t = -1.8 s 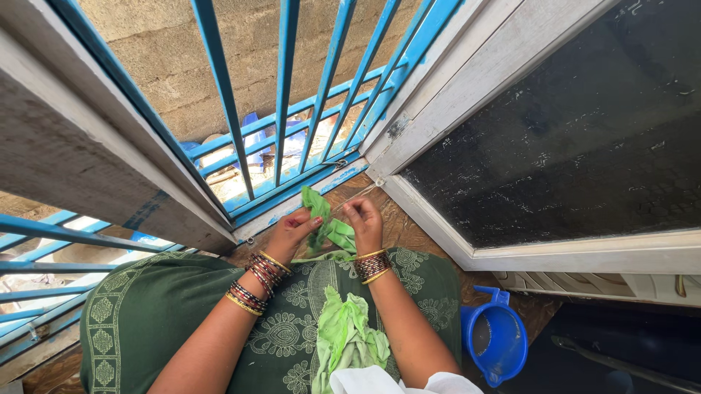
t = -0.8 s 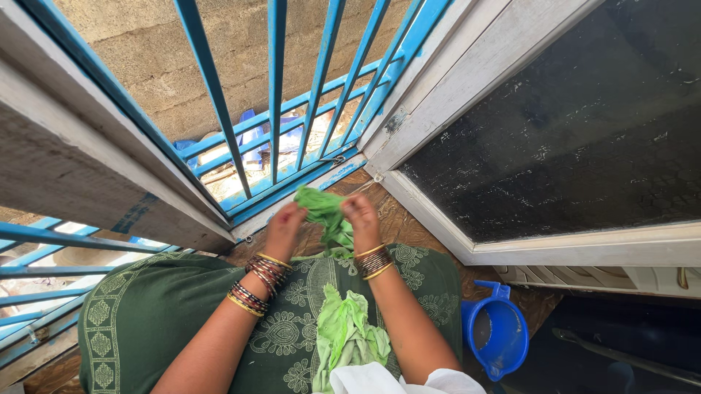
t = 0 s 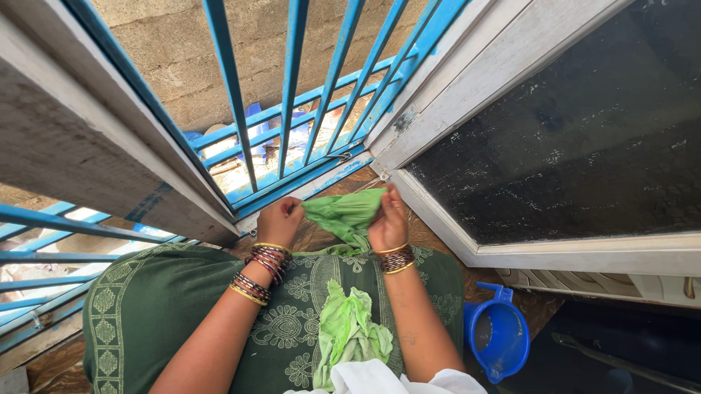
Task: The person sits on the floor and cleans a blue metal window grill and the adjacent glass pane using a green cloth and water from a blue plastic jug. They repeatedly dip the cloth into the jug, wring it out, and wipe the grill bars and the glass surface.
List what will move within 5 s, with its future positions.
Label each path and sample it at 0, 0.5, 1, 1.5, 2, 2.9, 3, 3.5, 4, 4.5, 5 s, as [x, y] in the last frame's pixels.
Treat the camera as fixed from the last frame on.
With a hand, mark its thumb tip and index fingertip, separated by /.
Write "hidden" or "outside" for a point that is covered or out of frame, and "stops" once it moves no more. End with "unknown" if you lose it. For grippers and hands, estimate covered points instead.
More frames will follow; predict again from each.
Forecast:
small green cloth: [345, 208] [345, 189] [321, 198] [305, 182] [237, 221] [266, 210] [297, 191] [367, 153] [343, 177] [325, 209] [509, 319]
left hand: [301, 208]/[301, 206] [278, 188]/[273, 181] [342, 240]/[341, 215] [335, 230]/[339, 220] [329, 227]/[329, 222] [310, 204]/[316, 210] [307, 201]/[314, 209] [303, 194]/[316, 205] [291, 187]/[310, 198] [306, 205]/[308, 210] [335, 258]/[339, 244]
right hand: [384, 195]/[382, 189] [427, 187]/[426, 181] [337, 199]/[328, 185] [291, 195]/[293, 185] [249, 239]/[243, 226] [274, 222]/[278, 221] [308, 207]/[310, 204] [355, 167]/[369, 154] [335, 195]/[347, 168] [332, 226]/[329, 207] [507, 338]/[515, 313]

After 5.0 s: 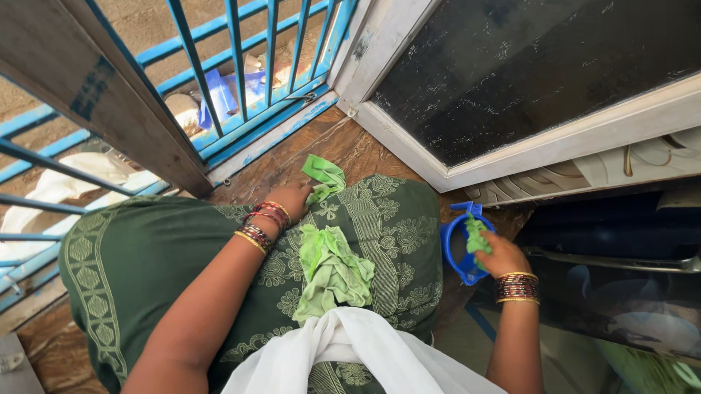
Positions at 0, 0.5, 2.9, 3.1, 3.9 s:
small green cloth: [476, 238] [456, 257] stops
larger pale green cloth: [332, 274] [332, 274] [308, 155] [304, 149] [286, 136]
right hand: [475, 253]/[481, 231] [371, 294]/[360, 265] [319, 159]/[321, 155] [317, 152]/[320, 147] [271, 139]/[278, 121]

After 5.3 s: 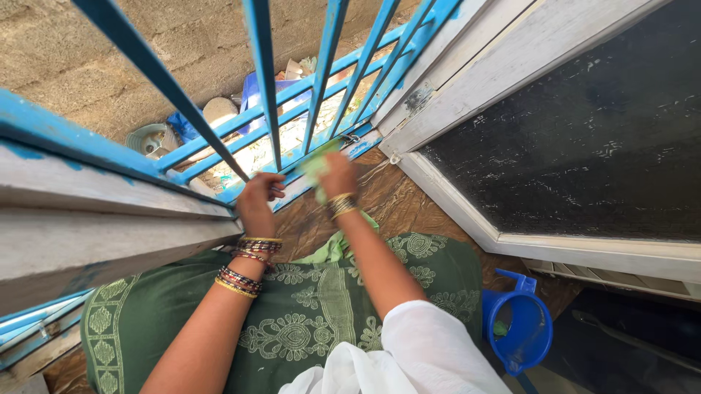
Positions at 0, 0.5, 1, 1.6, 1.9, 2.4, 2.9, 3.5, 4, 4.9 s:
larger pale green cloth: [319, 167] [286, 188] [252, 230] [290, 185] [258, 198] [345, 157] [252, 214] [354, 145] [358, 142] [345, 162]
left hand: [264, 180]/[284, 183] [367, 253]/[351, 253] [349, 233]/[334, 235] [347, 226]/[334, 229] [347, 228]/[335, 230] [287, 182]/[289, 178] [293, 182]/[285, 168] [287, 181]/[270, 160] [295, 182]/[294, 172] [280, 181]/[282, 164]
right hand: [319, 173]/[323, 159] [276, 207]/[292, 188] [268, 234]/[258, 222] [299, 170]/[297, 166] [269, 208]/[264, 200] [338, 158]/[343, 154] [264, 213]/[270, 204] [349, 152]/[372, 130] [354, 147]/[370, 143] [347, 168]/[354, 162]

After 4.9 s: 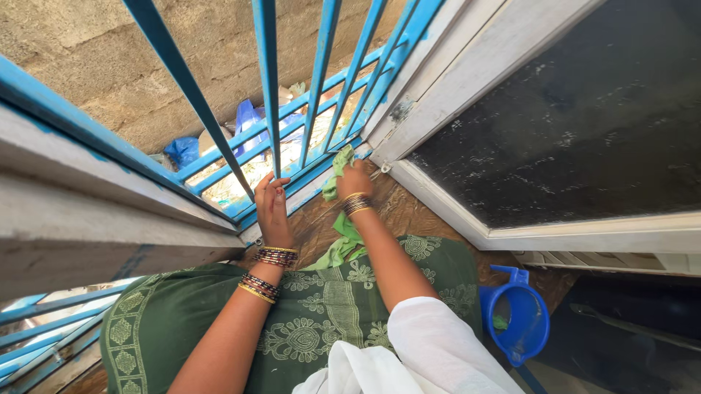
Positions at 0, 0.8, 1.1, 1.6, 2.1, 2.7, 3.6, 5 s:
larger pale green cloth: [338, 172] [333, 191] [325, 226] [270, 241] [288, 236] [290, 230] [250, 316] hidden
bright green cloth strip: [345, 241] [345, 241] [345, 241] [362, 197] [355, 204] [347, 213] [316, 256] [557, 295]
left hand: [278, 190]/[279, 175] [324, 213]/[307, 192] [316, 224]/[318, 206] [257, 254]/[258, 233] [273, 245]/[276, 220] [277, 239]/[278, 214] [237, 341]/[231, 308] [379, 378]/[371, 323]
right hand: [341, 178]/[347, 172] [338, 194]/[334, 187] [335, 229]/[344, 213] [367, 199]/[369, 188] [273, 275]/[280, 243] [363, 205]/[369, 192] [323, 233]/[317, 228] [498, 300]/[498, 291]

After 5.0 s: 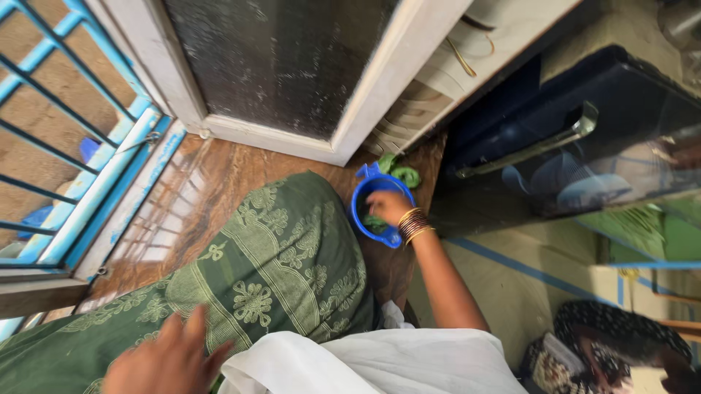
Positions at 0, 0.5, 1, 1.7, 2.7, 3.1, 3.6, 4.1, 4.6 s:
small green cloth: [376, 222] [366, 234] hidden hidden hidden hidden [392, 196] [377, 201] [386, 201]
left hand: [223, 352]/[196, 308] [254, 320]/[233, 280] [280, 340]/[267, 306] outside/[242, 381] [420, 218]/[416, 197] [386, 259]/[384, 241] [240, 288]/[251, 291] [231, 242]/[239, 249] [349, 224]/[358, 221]
right hand: [374, 209]/[371, 202] [355, 222]/[359, 220] [355, 222]/[352, 217] [366, 226]/[363, 213] [356, 216]/[355, 205] [358, 217]/[361, 204] [374, 197]/[380, 191] [366, 198]/[365, 189] [390, 180]/[389, 184]

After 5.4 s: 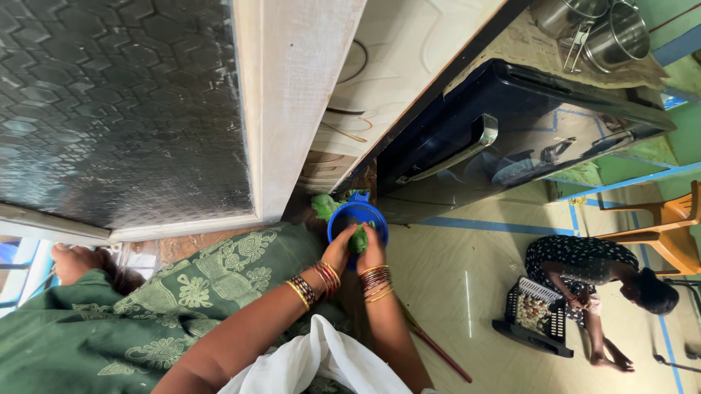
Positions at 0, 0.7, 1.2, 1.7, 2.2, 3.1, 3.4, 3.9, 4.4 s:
small green cloth: [358, 239] [352, 233] [347, 229] [342, 244] [350, 255] outside [207, 392] hidden hidden
left hand: [351, 226]/[358, 222] [342, 230]/[353, 226] [334, 233]/[345, 221] [304, 272]/[337, 274] [231, 351]/[249, 328] outside outside unknown
right hand: [368, 223]/[362, 222] [355, 223]/[357, 217] [342, 226]/[342, 225] [334, 238]/[340, 243] [342, 256]/[350, 239] outside outside/[225, 362] [199, 304]/[190, 278] [308, 230]/[311, 212]

